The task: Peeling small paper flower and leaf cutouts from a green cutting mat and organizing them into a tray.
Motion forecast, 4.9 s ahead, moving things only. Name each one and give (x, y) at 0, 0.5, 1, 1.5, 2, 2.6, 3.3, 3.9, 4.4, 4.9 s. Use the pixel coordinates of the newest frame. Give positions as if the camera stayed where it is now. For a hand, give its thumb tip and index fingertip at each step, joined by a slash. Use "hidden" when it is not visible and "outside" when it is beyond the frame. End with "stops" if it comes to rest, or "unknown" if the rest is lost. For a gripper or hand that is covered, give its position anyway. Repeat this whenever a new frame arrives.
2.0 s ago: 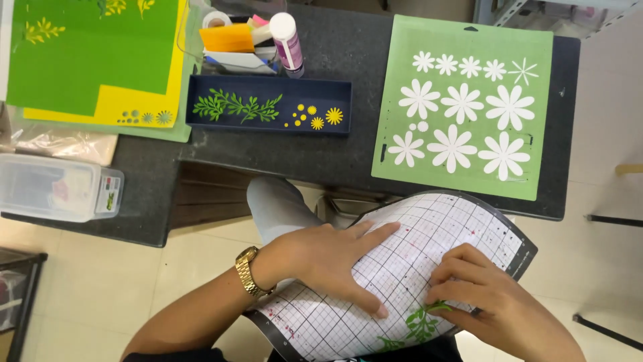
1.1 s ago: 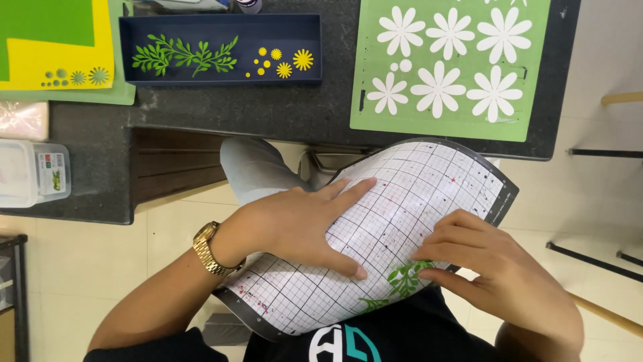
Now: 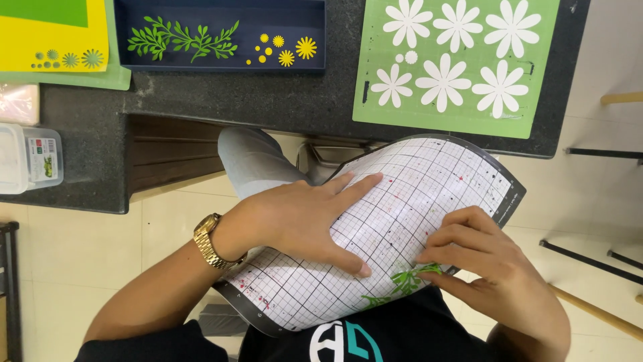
white gridded cutting mat with black border: (375, 231) (374, 232) (374, 232) (375, 234) (373, 233) (375, 234) (374, 233) (370, 231) (358, 220) (350, 251)
large green paper leaf sprig: (412, 278) (413, 287) (423, 281) (425, 290) (424, 287) (431, 293) (440, 307) (456, 328) (503, 221) (345, 85)
small green paper leaf sprig: (377, 300) (377, 300) (377, 301) (378, 302) (377, 302) (378, 303) (379, 303) (378, 300) (362, 286) (331, 326)
left hand: (368, 274)/(381, 174) (370, 275)/(381, 174) (371, 274)/(382, 173) (370, 275)/(380, 175) (370, 275)/(380, 174) (369, 275)/(380, 175) (368, 275)/(378, 176) (367, 269)/(374, 171) (340, 254)/(343, 153) (296, 296)/(322, 186)
right hand: (421, 280)/(416, 259) (411, 287)/(405, 280) (428, 270)/(416, 267) (427, 287)/(421, 280) (414, 288)/(410, 273) (417, 292)/(415, 282) (427, 305)/(426, 294) (441, 321)/(439, 319) (490, 227)/(495, 214) (341, 82)/(340, 86)

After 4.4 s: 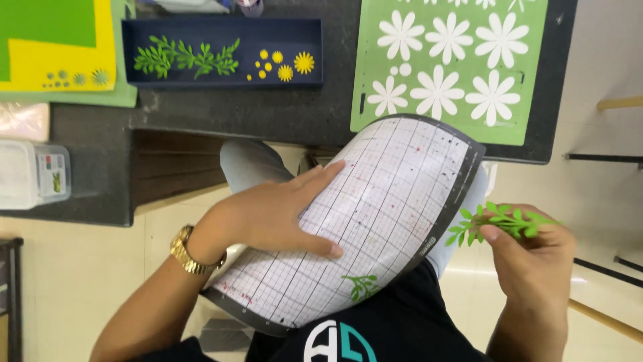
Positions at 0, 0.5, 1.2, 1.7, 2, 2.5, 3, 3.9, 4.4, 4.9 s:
white gridded cutting mat with black border: (357, 223) (349, 252) (278, 239) (381, 205) (435, 199) (490, 270) (460, 292) (448, 294) (444, 288) (442, 284)
large green paper leaf sprig: (497, 222) (342, 96) (191, 62) (191, 62) (191, 62) hidden hidden hidden hidden hidden
small green paper leaf sprig: (362, 287) (332, 325) (273, 311) (354, 291) (400, 265) (442, 346) outside (441, 361) (440, 356) (441, 352)
left hand: (340, 255)/(342, 160) (299, 295)/(322, 191) (227, 293)/(238, 200) (321, 243)/(354, 115) (401, 220)/(443, 104) (446, 290)/(488, 174) (447, 298)/(467, 219) (445, 295)/(459, 216) (441, 283)/(454, 210) (439, 277)/(452, 206)
right hand: (484, 229)/(489, 216) (337, 93)/(337, 97) (233, 48)/(238, 49) (464, 285)/(481, 272) (399, 280)/(408, 270) outside (439, 340)/(438, 319) (450, 349)/(444, 336) outside/(474, 359) (449, 341)/(432, 316)

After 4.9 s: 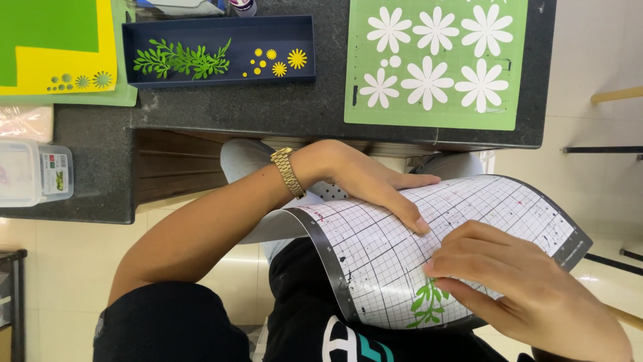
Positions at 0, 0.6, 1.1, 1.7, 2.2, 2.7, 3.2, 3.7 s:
white gridded cutting mat with black border: (430, 244) (425, 242) (424, 243) (418, 239) (413, 237) (411, 238) (412, 237) (414, 231)
small green paper leaf sprig: (429, 302) (425, 301) (425, 305) (428, 311) (433, 302) (441, 312) (448, 321) (461, 339)
left hand: (423, 228)/(439, 176) (420, 226)/(435, 176) (416, 227)/(436, 177) (411, 223)/(427, 174) (409, 219)/(423, 173) (411, 217)/(423, 177) (412, 215)/(422, 176) (406, 206)/(415, 169)
right hand: (437, 294)/(419, 267) (429, 286)/(425, 274) (438, 304)/(439, 297) (450, 323)/(455, 322) (435, 314)/(426, 285) (442, 310)/(430, 302) (440, 317)/(436, 308) (457, 331)/(456, 328)

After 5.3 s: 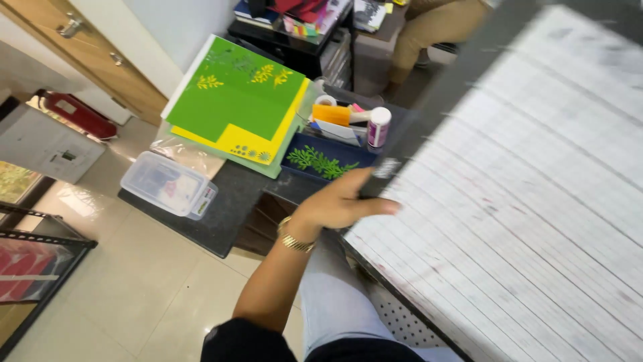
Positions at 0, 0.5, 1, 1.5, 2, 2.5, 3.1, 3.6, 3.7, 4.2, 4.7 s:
white gridded cutting mat with black border: (532, 196) (192, 70) (228, 104) stops
small green paper leaf sprig: hidden hidden hidden (446, 260) (449, 274) (390, 221) hidden hidden hidden hidden hidden
green cutting mat with white paper flowers: (515, 215) (515, 215) (515, 215) (515, 215) (515, 215) (515, 215) (515, 215) (518, 215) (514, 223) (526, 284) (515, 293)
left hand: (397, 215)/(408, 190) (188, 120)/(166, 123) (223, 146)/(183, 149) (431, 263)/(442, 243) (439, 252)/(453, 268) (389, 221)/(389, 217) (304, 135)/(296, 123) (409, 153)/(403, 132) (433, 162)/(429, 138) (470, 224)/(464, 196) (482, 217)/(465, 198)

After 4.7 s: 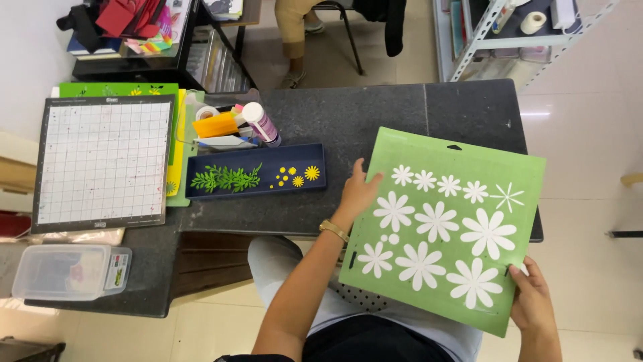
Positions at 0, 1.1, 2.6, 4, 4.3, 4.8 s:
green cutting mat with white paper flowers: (442, 226) (451, 275) (452, 276) (407, 219) (386, 213) (420, 223)
left hand: (383, 172)/(366, 158) (428, 227)/(443, 236) (438, 229)/(449, 234) (303, 271)/(317, 239) (327, 237)/(343, 227) (396, 227)/(406, 226)
right hand: (511, 268)/(513, 256) (452, 271)/(460, 260) (457, 277)/(468, 264) (505, 235)/(521, 221) (413, 233)/(396, 214) (454, 250)/(441, 245)

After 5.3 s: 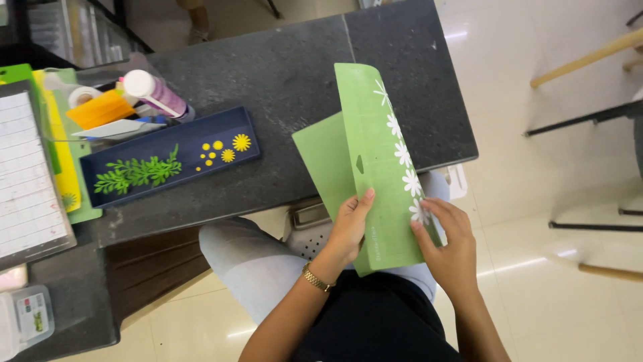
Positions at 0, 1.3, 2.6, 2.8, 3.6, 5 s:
left hand: (374, 185)/(384, 197) (435, 214)/(424, 196) (436, 213)/(426, 204) stops
right hand: (411, 220)/(424, 199) (449, 214)/(449, 211) (453, 211)/(454, 209) (459, 210)/(458, 205) (447, 208)/(447, 205) (448, 209)/(449, 206)

